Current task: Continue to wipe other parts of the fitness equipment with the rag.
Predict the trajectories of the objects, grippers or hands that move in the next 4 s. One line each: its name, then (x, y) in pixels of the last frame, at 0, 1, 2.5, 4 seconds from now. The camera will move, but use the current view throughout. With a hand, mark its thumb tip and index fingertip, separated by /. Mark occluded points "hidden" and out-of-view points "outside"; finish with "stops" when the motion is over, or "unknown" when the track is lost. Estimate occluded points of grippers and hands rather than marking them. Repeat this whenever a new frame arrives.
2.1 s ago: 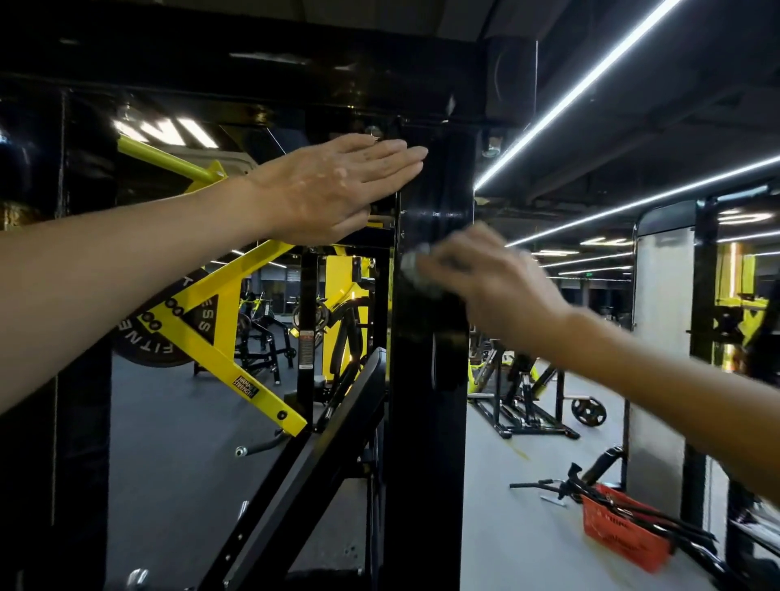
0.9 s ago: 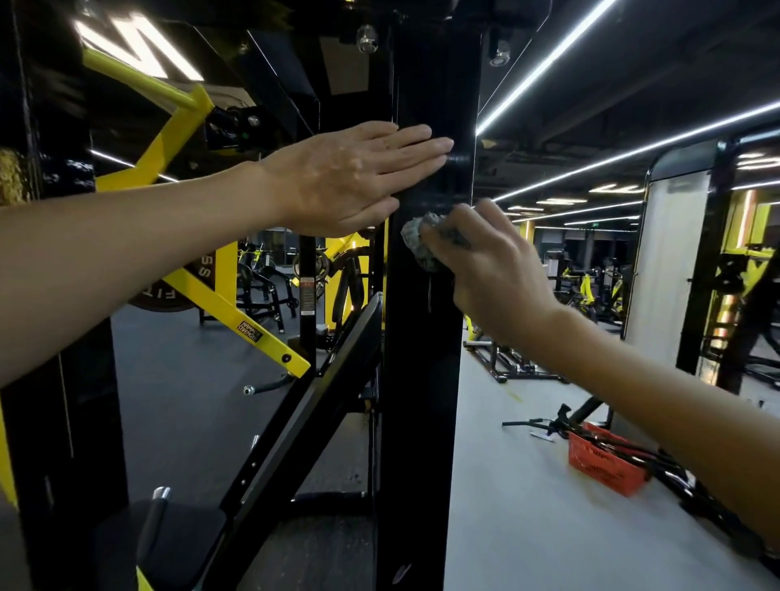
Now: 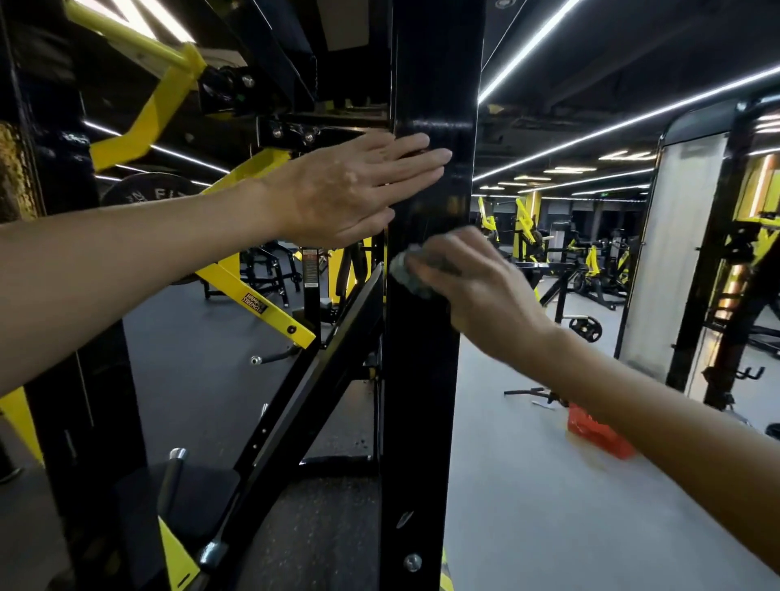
gray-green rag: (413, 271) (399, 472) (399, 518) (414, 304)
left hand: (391, 205)/(434, 158) (380, 351)/(427, 321) (365, 438)/(417, 423) (385, 302)/(388, 257)
right hand: (432, 274)/(416, 260) (415, 467)/(402, 456) (416, 518)/(399, 508) (434, 307)/(427, 274)

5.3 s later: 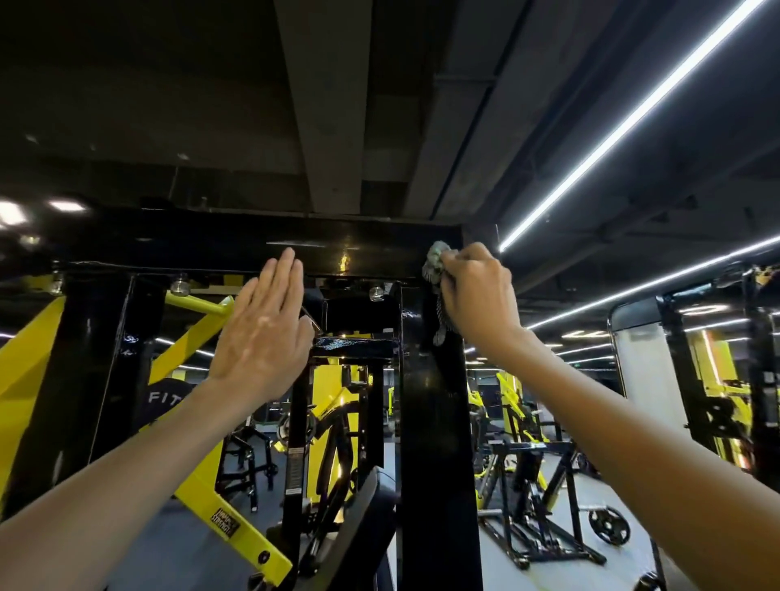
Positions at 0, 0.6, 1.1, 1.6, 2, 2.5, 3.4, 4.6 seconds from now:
gray-green rag: (438, 268) (367, 253) (335, 247) (325, 244) (374, 237) (297, 239) stops
left hand: (305, 311)/(290, 260) (264, 302)/(249, 245) (261, 304)/(248, 245) (260, 306)/(246, 244) (249, 303)/(247, 248) (191, 289)/(183, 238) (126, 283)/(119, 229) (134, 281)/(122, 230)
right hand: (448, 269)/(444, 258) (372, 277)/(371, 244) (333, 277)/(335, 235) (332, 280)/(324, 224) (371, 276)/(368, 218) (302, 280)/(292, 222) (309, 280)/(308, 216) (311, 285)/(300, 222)

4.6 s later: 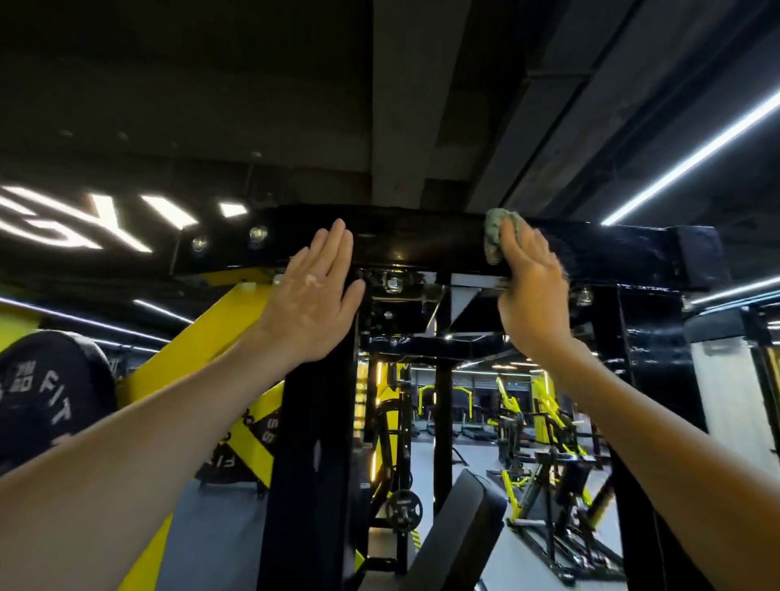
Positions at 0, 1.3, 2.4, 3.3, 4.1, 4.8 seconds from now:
gray-green rag: (502, 236) (327, 221) (331, 336) (336, 338) (316, 407) (303, 530)
left hand: (359, 276)/(342, 225) (275, 275)/(270, 227) (283, 295)/(297, 239) (279, 290)/(296, 240) (273, 292)/(294, 241) (277, 314)/(303, 263)
right hand: (513, 286)/(510, 221) (350, 263)/(331, 206) (344, 364)/(312, 336) (344, 365)/(318, 329) (333, 429)/(302, 401) (299, 547)/(272, 518)

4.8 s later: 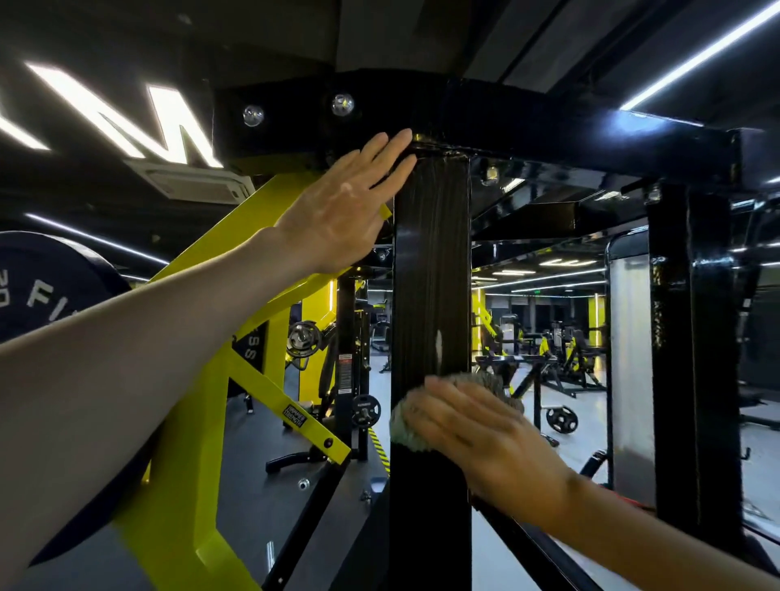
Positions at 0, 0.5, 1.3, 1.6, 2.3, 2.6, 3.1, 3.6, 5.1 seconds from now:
gray-green rag: (441, 408) (439, 255) (430, 310) (437, 383) (426, 448) (411, 294) (406, 197) (415, 540) (440, 518)
left hand: (374, 204)/(407, 144) (353, 201)/(398, 135) (346, 198)/(395, 140) (352, 201)/(397, 140) (344, 196)/(393, 136) (338, 189)/(392, 132) (346, 185)/(393, 127) (411, 295)/(432, 243) (409, 409)/(425, 356)
right hand: (440, 423)/(408, 402) (454, 276)/(416, 243) (454, 328)/(414, 301) (424, 393)/(392, 384) (412, 474)/(381, 458) (428, 310)/(384, 301) (429, 221)/(382, 196) (395, 578)/(370, 548) (433, 539)/(412, 503)

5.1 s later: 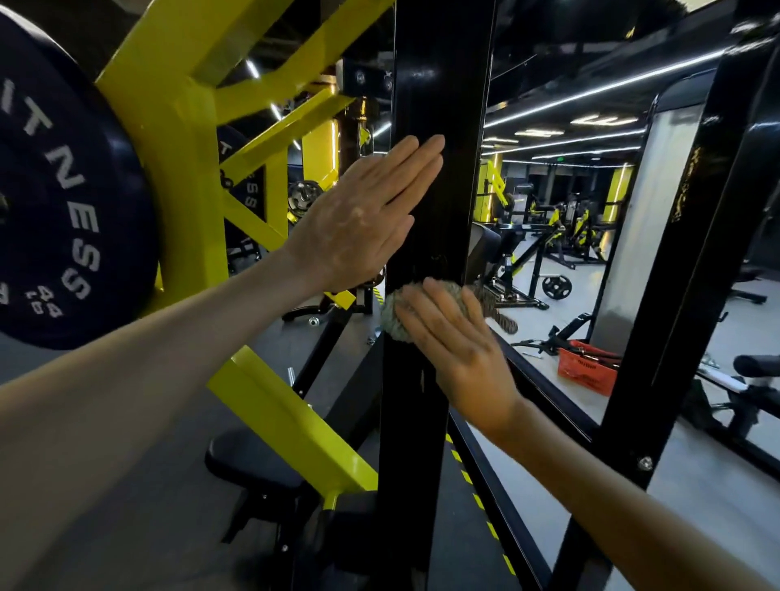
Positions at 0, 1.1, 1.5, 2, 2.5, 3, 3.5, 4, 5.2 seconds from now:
gray-green rag: (431, 310) (419, 392) (428, 344) (429, 338) (423, 372) (423, 326) (413, 479) (402, 474) (408, 570)
left hand: (407, 206)/(428, 147) (400, 254)/(423, 202) (397, 265)/(419, 218) (375, 304)/(410, 262) (343, 380)/(358, 336) (350, 471)/(359, 431) (346, 547)/(354, 497) (361, 562)/(355, 498) (358, 567)/(352, 501)
right hand: (424, 326)/(406, 297) (418, 399)/(388, 384) (423, 359)/(409, 333) (427, 353)/(399, 331) (414, 392)/(397, 363) (426, 344)/(406, 312) (413, 493)/(387, 469) (403, 484)/(384, 465) (409, 583)/(385, 561)

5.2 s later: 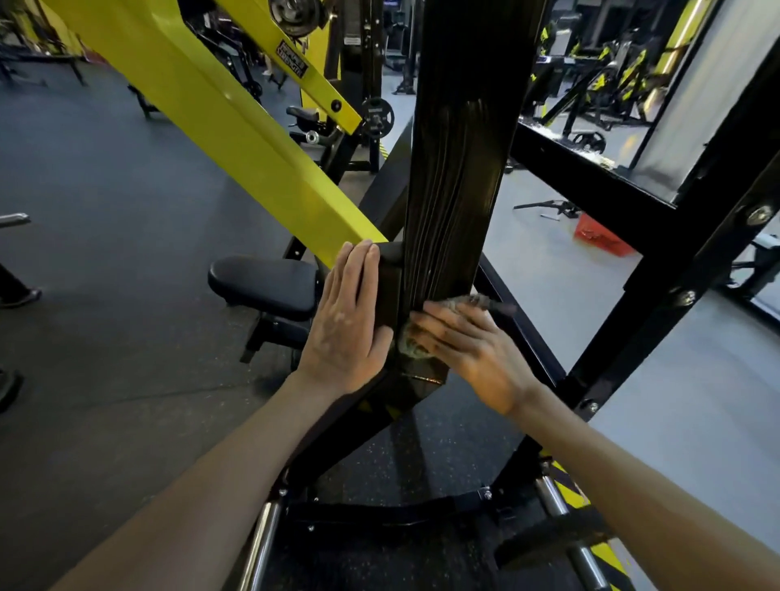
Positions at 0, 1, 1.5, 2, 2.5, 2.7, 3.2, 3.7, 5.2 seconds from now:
gray-green rag: (439, 327) (437, 334) outside outside outside outside hidden hidden outside
left hand: (379, 319)/(371, 251) (377, 319)/(371, 252) (373, 304)/(374, 246) outside unknown
right hand: (440, 339)/(411, 318) (436, 345)/(408, 330) outside/(402, 0) outside outside outside unknown

